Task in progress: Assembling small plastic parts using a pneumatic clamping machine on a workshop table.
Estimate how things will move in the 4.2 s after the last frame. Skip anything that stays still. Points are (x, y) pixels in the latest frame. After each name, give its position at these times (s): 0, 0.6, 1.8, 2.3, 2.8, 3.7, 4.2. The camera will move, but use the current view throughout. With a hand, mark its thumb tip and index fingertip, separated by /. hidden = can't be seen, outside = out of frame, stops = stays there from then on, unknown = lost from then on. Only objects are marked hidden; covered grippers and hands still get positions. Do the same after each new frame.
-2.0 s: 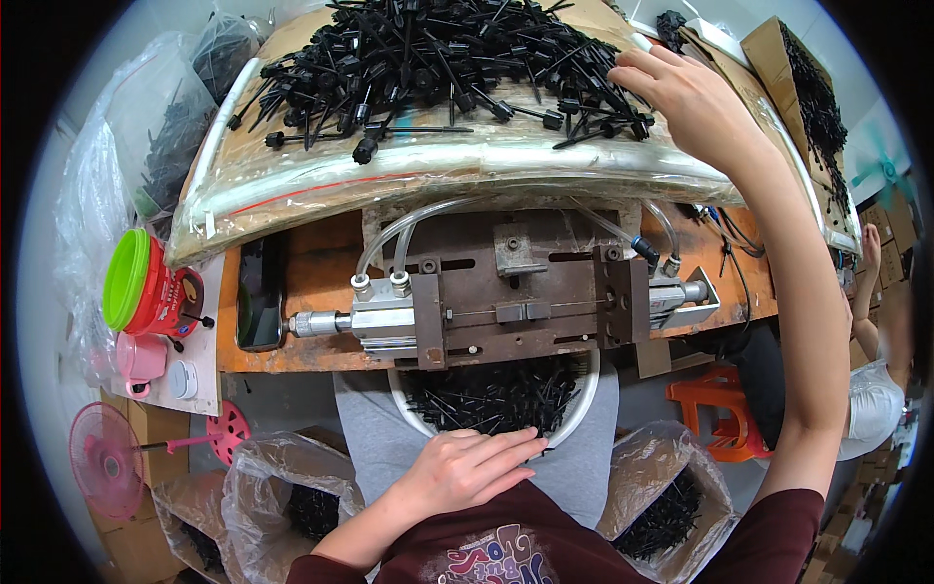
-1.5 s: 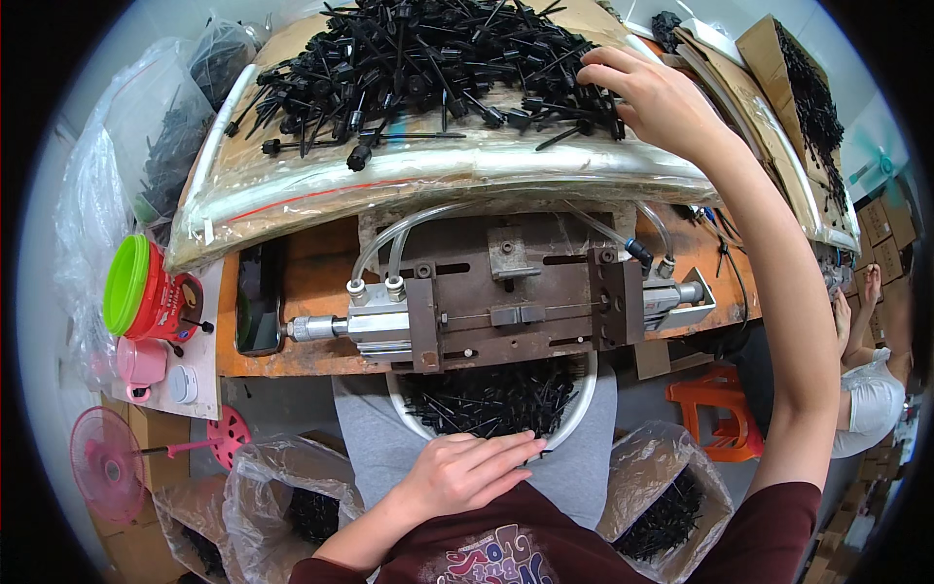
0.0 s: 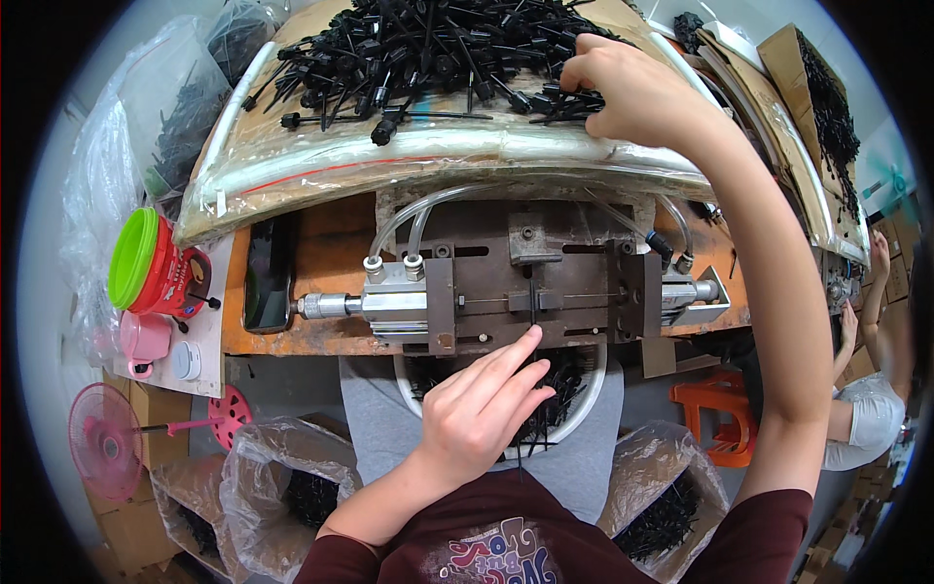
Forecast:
bunch of black plastic wands: (572, 105) (573, 100) (627, 254) (558, 381) (522, 392) (483, 392) (485, 386)
black plastic wand: hidden hidden hidden (573, 342) (604, 341) (547, 316) (538, 294)
left hand: (544, 396)/(538, 365) (547, 367)/(542, 347) (561, 467)/(540, 406) (567, 413)/(567, 337) (535, 404)/(550, 401) (485, 395)/(514, 389) (483, 384)/(516, 378)
right hand: (606, 113)/(578, 81) (605, 102)/(581, 86) (658, 223)/(649, 205) (570, 383)/(558, 359) (613, 368)/(618, 342) (546, 387)/(547, 362) (543, 367)/(541, 346)

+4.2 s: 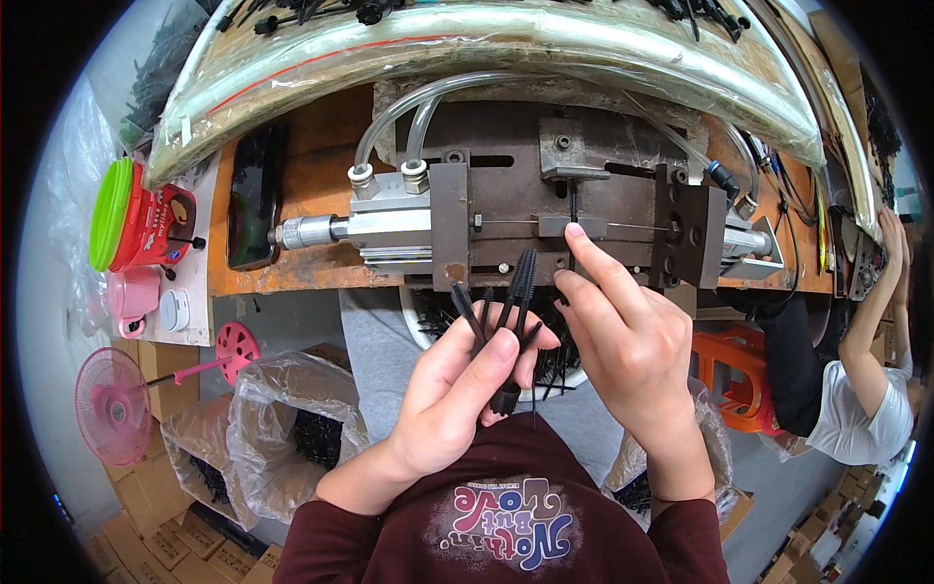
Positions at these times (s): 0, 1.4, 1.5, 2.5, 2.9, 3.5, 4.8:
bunch of black plastic wands: (504, 333) (515, 336) (515, 334) (491, 333) (471, 331) (478, 339) (494, 352)
black plastic wand: hidden (573, 218) (574, 217) (562, 402) (559, 435) (559, 416) (577, 216)
left hand: (501, 332)/(542, 324) (473, 332)/(554, 327) (470, 329)/(554, 326) (541, 327)/(556, 334) (528, 334)/(545, 353) (542, 345)/(551, 354) (419, 278)/(552, 340)
right hand: (573, 309)/(573, 283) (578, 315)/(583, 291) (578, 313)/(583, 290) (553, 466)/(562, 439) (551, 483)/(560, 463) (543, 469)/(563, 449) (590, 313)/(585, 292)

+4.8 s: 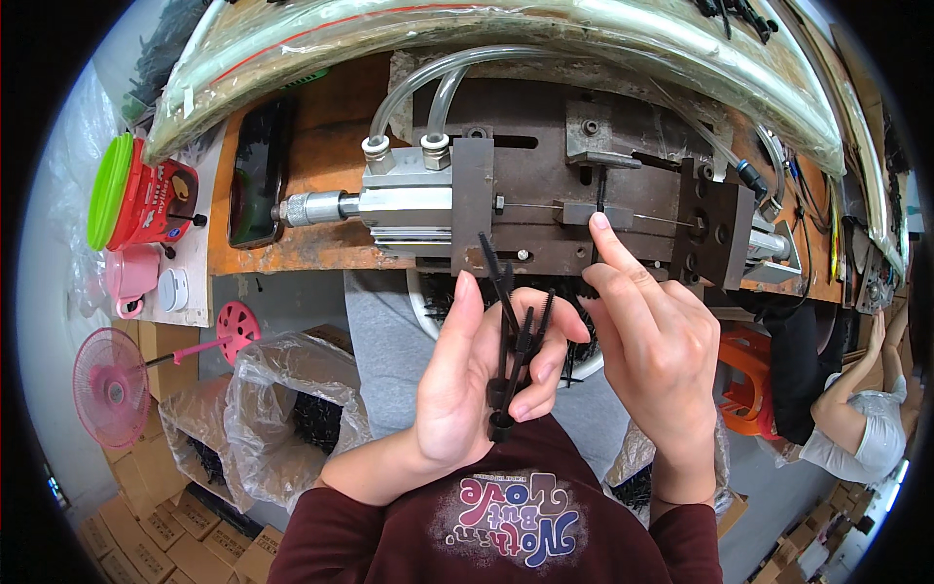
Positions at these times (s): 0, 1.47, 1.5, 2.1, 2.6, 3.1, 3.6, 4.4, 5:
bunch of black plastic wands: (512, 345) (502, 333) (498, 331) (488, 315) (500, 327) (532, 327) hidden hidden hidden
black plastic wand: hidden (601, 205) (601, 205) (587, 280) hidden hidden hidden hidden hidden
black plastic wand: hidden (533, 349) (531, 351) (627, 267) (597, 221) (587, 264) hidden hidden hidden
black plastic wand: hidden hidden hidden hidden (495, 342) (519, 336) (601, 205) (600, 273) hidden
black plastic wand: hidden hidden hidden hidden (508, 292) (540, 294) (546, 307) (569, 218) (593, 202)
left hand: (434, 262)/(573, 333) (514, 305)/(549, 335) (512, 305)/(548, 337) (521, 318)/(551, 277) (431, 285)/(553, 306) (465, 284)/(587, 294) (548, 395)/(552, 266) (553, 330)/(572, 285) (578, 302)/(590, 275)
right hand: (610, 307)/(606, 285) (598, 304)/(604, 284) (598, 305)/(603, 285) (601, 338)/(618, 313) (591, 297)/(599, 278) (555, 413)/(546, 390) (608, 309)/(608, 282) (594, 373)/(601, 346) (676, 326)/(699, 308)

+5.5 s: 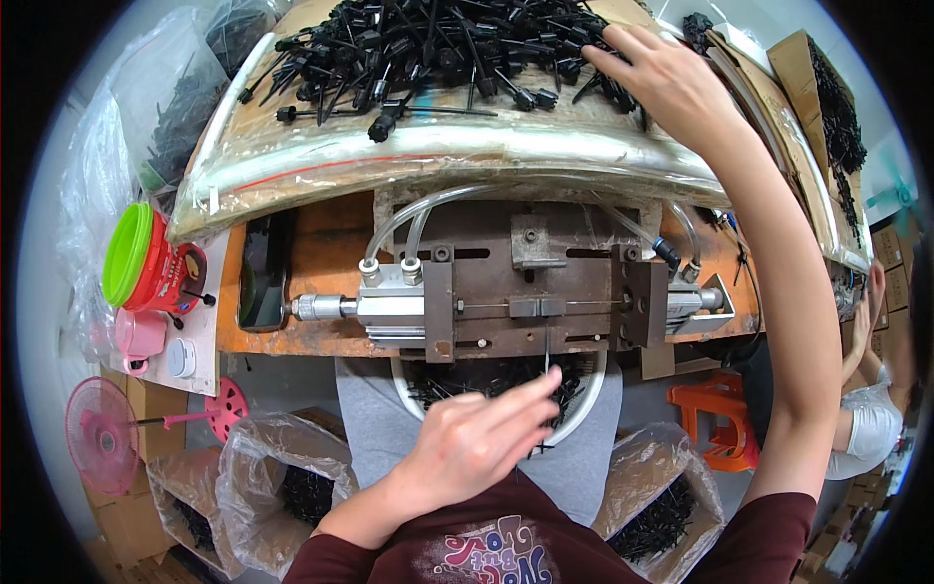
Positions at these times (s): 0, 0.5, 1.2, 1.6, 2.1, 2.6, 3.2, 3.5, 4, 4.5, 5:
bunch of black plastic wands: hidden (604, 91) (606, 81) (676, 30) (621, 326) (615, 388) (658, 382) (659, 387) (630, 387) (622, 421) (644, 409)
black plastic wand: hidden hidden hidden hidden hidden (543, 361) (540, 296) (537, 293) (538, 331) hidden hidden
black plastic wand: hidden hidden hidden hidden hidden hidden hidden hidden hidden (579, 397) (537, 299)
left hand: (540, 436)/(543, 413) (524, 473)/(528, 453) (515, 459)/(514, 441) (516, 453)/(523, 418) (519, 421)/(508, 372) (521, 447)/(528, 404) (537, 376)/(539, 355) (540, 376)/(539, 353) (553, 415)/(577, 394) (568, 466)/(570, 413) (541, 380)/(538, 356)
right hand: (638, 67)/(590, 37) (638, 95)/(592, 67) (612, 102)/(592, 65) (651, 22)/(646, 25) (620, 302)/(611, 295) (614, 369)/(610, 358) (644, 382)/(666, 366) (620, 382)/(653, 371) (589, 409)/(617, 385) (587, 393)/(610, 383) (642, 403)/(650, 389)

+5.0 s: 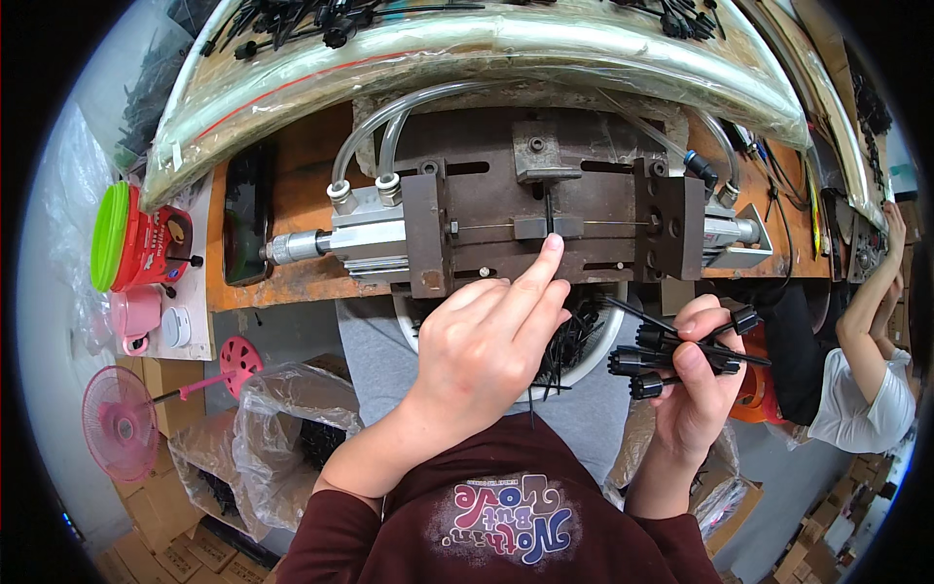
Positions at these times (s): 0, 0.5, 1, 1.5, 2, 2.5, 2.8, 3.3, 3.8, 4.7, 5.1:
bunch of black plastic wands: (677, 356) (664, 358) (629, 399) (681, 347) (687, 352) (625, 368) (630, 379) (665, 353) (677, 342) (680, 327) (671, 328)
black plastic wand: hidden hidden (652, 325) (550, 220) (552, 221) hidden hidden hidden hidden hidden hidden
black plastic wand: hidden hidden hidden hidden hidden (615, 317) (605, 323) (554, 223) (552, 215) hidden hidden
left hand: (556, 316)/(551, 288) (562, 334)/(564, 300) (575, 406)/(602, 384) (552, 319)/(553, 290) (568, 326)/(566, 291) (597, 403)/(615, 362) (591, 406)/(596, 366) (543, 326)/(557, 291) (545, 316)/(548, 283) (542, 335)/(550, 305) (547, 312)/(552, 286)
right hand: (675, 349)/(684, 332) (667, 346)/(668, 331) (640, 362)/(627, 348) (673, 347)/(698, 337) (654, 335)/(688, 331) (595, 386)/(619, 327) (599, 353)/(619, 330) (637, 358)/(660, 327) (671, 345)/(681, 322) (684, 336)/(685, 302) (677, 339)/(676, 311)

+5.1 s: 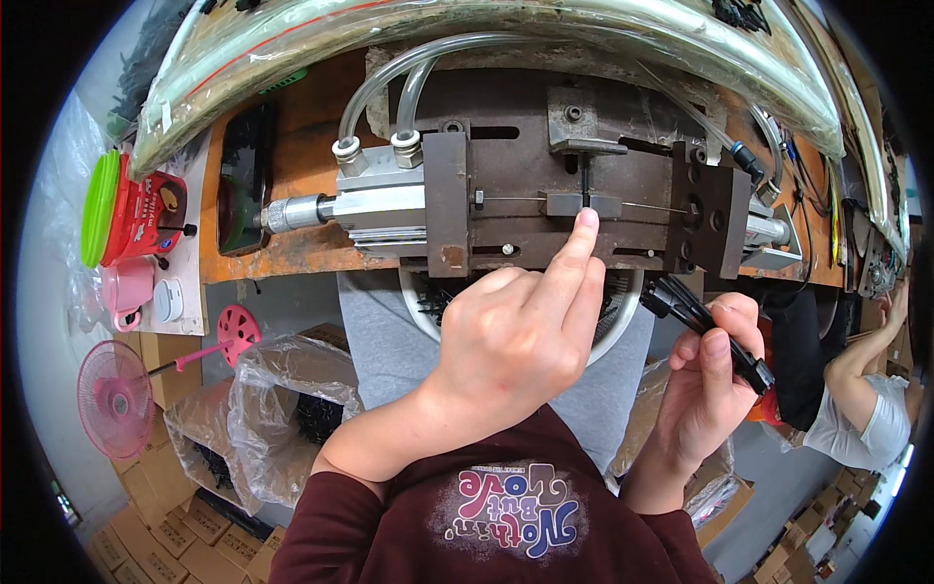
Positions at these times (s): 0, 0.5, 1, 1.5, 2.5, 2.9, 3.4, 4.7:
bunch of black plastic wands: (703, 327) (663, 350) (673, 338) (709, 353) (685, 325) (758, 309) (754, 351) (638, 360)
black plastic wand: (585, 193) (585, 234) hidden hidden hidden hidden hidden hidden
black plastic wand: hidden hidden hidden (623, 410) (621, 382) (600, 298) (584, 191) hidden
black plastic wand: hidden hidden hidden hidden (641, 378) (700, 320) (711, 309) (624, 284)
left hand: (571, 297)/(579, 269) (607, 370)/(617, 294) (592, 372)/(579, 284) (577, 461)/(596, 389) (569, 440)/(592, 417) (579, 381)/(588, 351) (579, 295)/(584, 267) (589, 364)/(613, 323)
right hand: (710, 340)/(710, 309) (652, 374)/(678, 339) (676, 371)/(691, 339) (725, 354)/(724, 319) (698, 327)/(677, 282) (774, 325)/(767, 271) (748, 389)/(770, 360) (593, 383)/(598, 355)

